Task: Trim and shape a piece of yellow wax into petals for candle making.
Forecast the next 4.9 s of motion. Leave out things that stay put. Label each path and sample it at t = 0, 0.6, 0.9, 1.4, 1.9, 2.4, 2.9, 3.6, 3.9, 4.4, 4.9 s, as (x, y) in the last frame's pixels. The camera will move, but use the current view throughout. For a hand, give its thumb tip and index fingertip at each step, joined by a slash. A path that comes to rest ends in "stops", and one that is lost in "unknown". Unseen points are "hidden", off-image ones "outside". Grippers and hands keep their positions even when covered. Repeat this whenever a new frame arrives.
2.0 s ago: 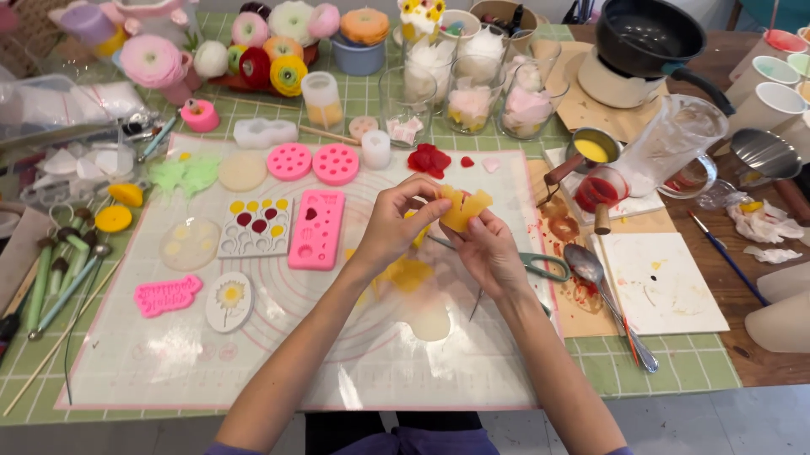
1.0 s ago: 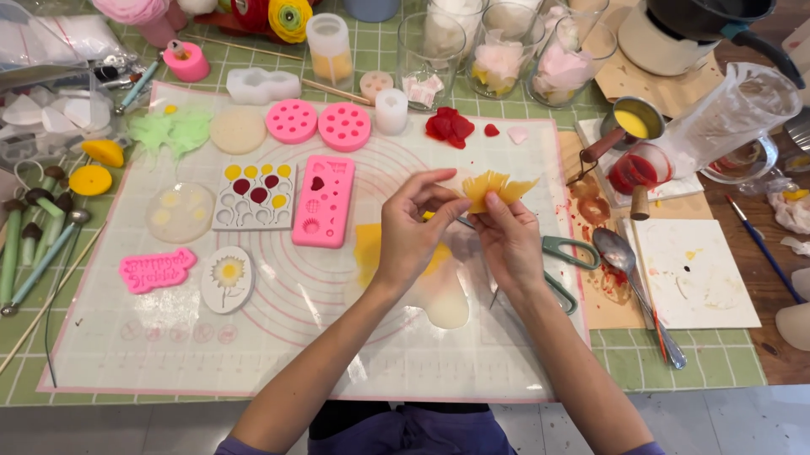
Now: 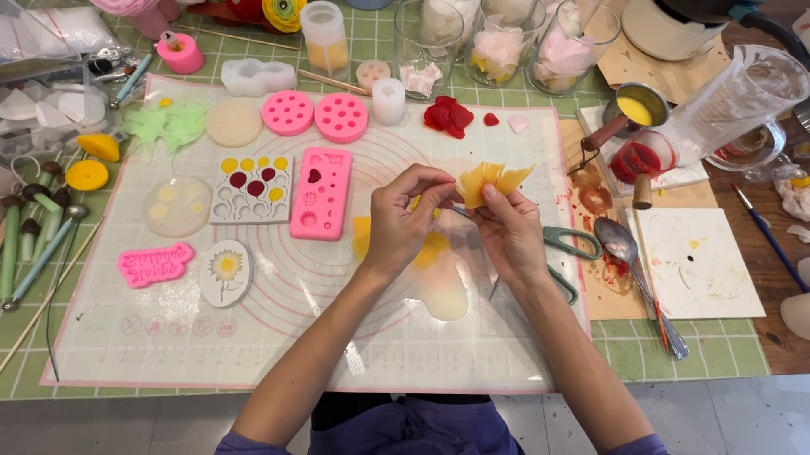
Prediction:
left hand: (450, 186)/(452, 183) (397, 156)/(401, 185) (445, 186)/(447, 154) (448, 187)/(446, 182) (437, 191)/(432, 192) (439, 194)/(442, 185) (441, 197)/(441, 191) (443, 192)/(440, 189) (438, 190)/(441, 187) (442, 190)/(444, 180) (441, 192)/(438, 185)

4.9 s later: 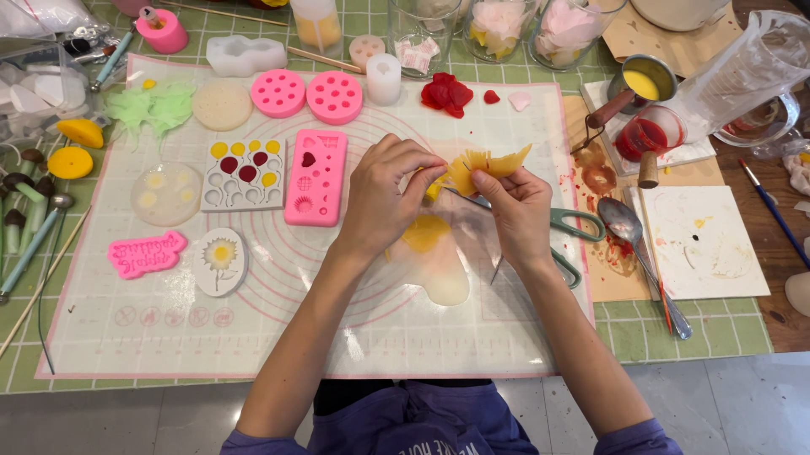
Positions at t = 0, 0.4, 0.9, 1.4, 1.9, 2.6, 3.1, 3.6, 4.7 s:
fringed yellow wax sheet: (485, 167) (484, 166) (474, 172) (457, 175) (478, 168) (475, 169) (476, 167) (472, 171) (468, 176)
left hand: (441, 173)/(438, 166) (439, 172)/(441, 168) (432, 181)/(435, 174) (423, 201)/(427, 194) (425, 163)/(432, 158) (439, 182)/(437, 180) (434, 179)/(438, 175) (429, 183)/(432, 179) (425, 194)/(425, 187)
right hand: (481, 176)/(478, 162) (483, 175)/(478, 163) (475, 180)/(471, 170) (463, 188)/(456, 177) (479, 175)/(472, 165) (475, 177)/(467, 167) (477, 175)/(471, 166) (472, 180)/(471, 165) (468, 186)/(463, 174)

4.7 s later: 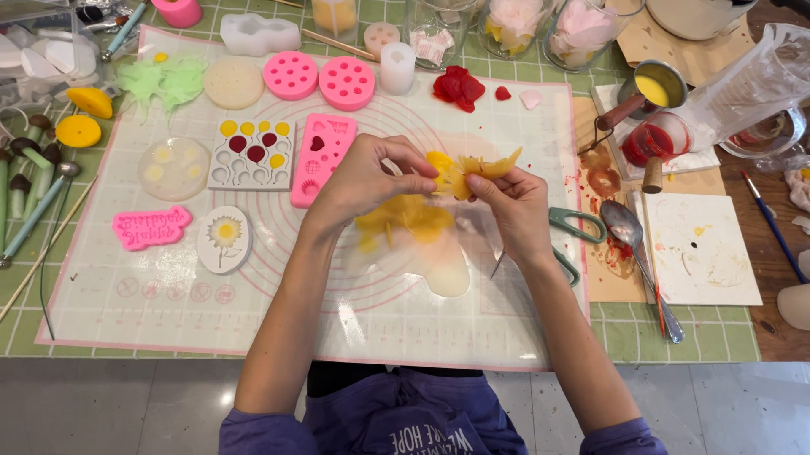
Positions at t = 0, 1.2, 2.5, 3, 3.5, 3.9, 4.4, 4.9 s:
fringed yellow wax sheet: (476, 171) (479, 169) (483, 169) (483, 169) (491, 171) (500, 173) (494, 175) (491, 175)
left hand: (432, 186)/(432, 179) (439, 164)/(442, 166) (447, 172)/(448, 171) (448, 170)/(449, 161) (455, 170)/(456, 171) (465, 176)/(467, 171) (460, 181)/(463, 176) (458, 176)/(457, 171)
right hand: (475, 181)/(471, 168) (481, 177)/(475, 166) (483, 178)/(475, 166) (481, 175)/(476, 165) (495, 174)/(479, 155) (488, 172)/(475, 163) (480, 176)/(467, 170) (477, 178)/(465, 175)

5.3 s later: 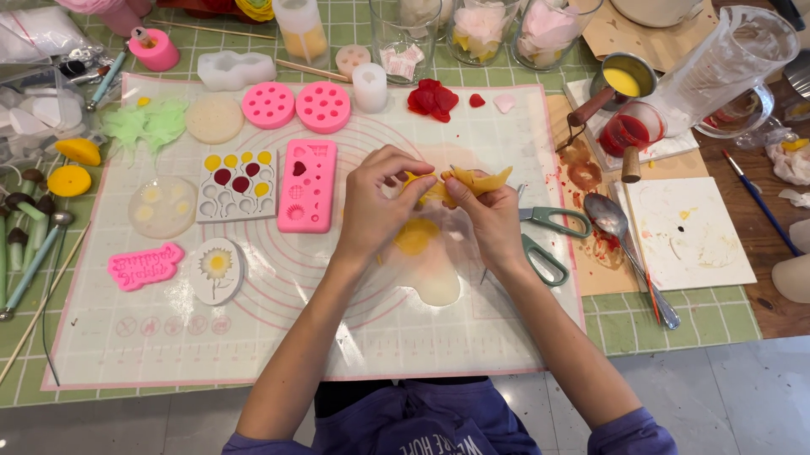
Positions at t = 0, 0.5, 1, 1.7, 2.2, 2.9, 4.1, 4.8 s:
fringed yellow wax sheet: (471, 182) (470, 184) (468, 186) (465, 183) (459, 184) (455, 187) (454, 191) (452, 193)
left hand: (430, 179)/(431, 169) (433, 185)/(429, 179) (436, 185)/(435, 174) (430, 180)/(428, 181) (425, 178)/(423, 168) (424, 186)/(423, 184) (423, 191)/(426, 184) (427, 206)/(422, 202)
right hand: (453, 183)/(446, 175) (453, 184)/(444, 180) (451, 186)/(446, 175) (452, 181)/(440, 180) (442, 190)/(433, 183) (438, 193)/(432, 187) (451, 195)/(437, 200) (446, 200)/(433, 201)

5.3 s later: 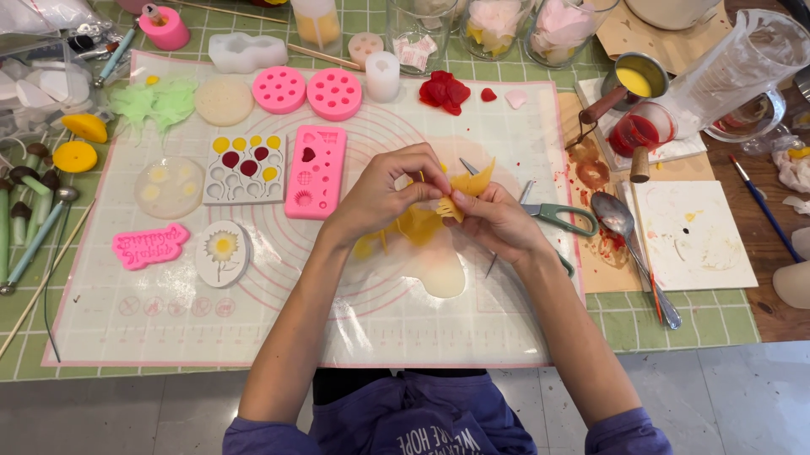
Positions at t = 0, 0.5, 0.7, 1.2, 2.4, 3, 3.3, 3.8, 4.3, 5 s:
left hand: (435, 196)/(443, 192) (439, 185)/(441, 179) (436, 186)/(440, 179) (438, 182)/(440, 181) (433, 188)/(433, 179) (432, 172)/(437, 168) (435, 180)/(436, 173) (431, 181)/(433, 170) (439, 180)/(438, 171) (438, 178)/(435, 175)
right hand: (460, 193)/(447, 196) (453, 192)/(444, 183) (451, 192)/(443, 184) (454, 191)/(445, 185) (447, 192)/(441, 188) (455, 185)/(446, 184) stops

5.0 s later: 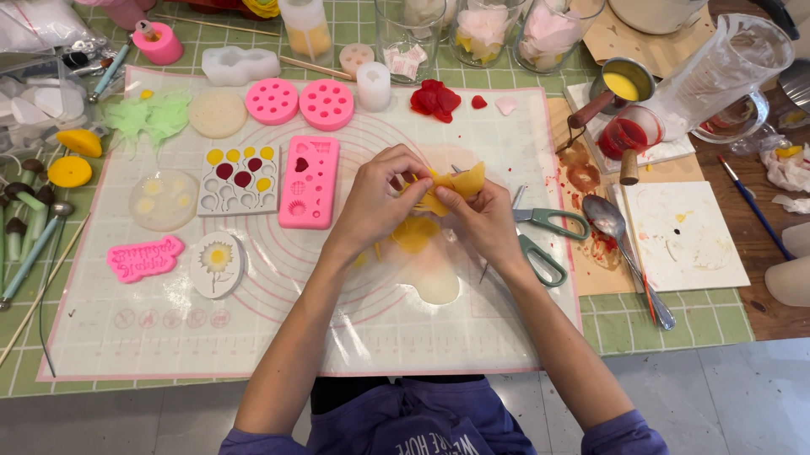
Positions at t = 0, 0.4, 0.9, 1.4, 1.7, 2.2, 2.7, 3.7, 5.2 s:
left hand: (428, 183)/(425, 180) (426, 180)/(429, 179) (432, 179)/(433, 170) (433, 179)/(434, 173) (434, 178)/(435, 171) (431, 178)/(434, 172) (429, 177)/(428, 177) (428, 174)/(433, 166) (423, 194)/(426, 190)
right hand: (442, 191)/(435, 184) (446, 188)/(436, 188) (450, 184)/(441, 181) (450, 185)/(440, 180) (448, 185)/(439, 180) (446, 188)/(433, 183) (445, 187)/(432, 185) (448, 187)/(433, 184) (439, 198)/(430, 200)

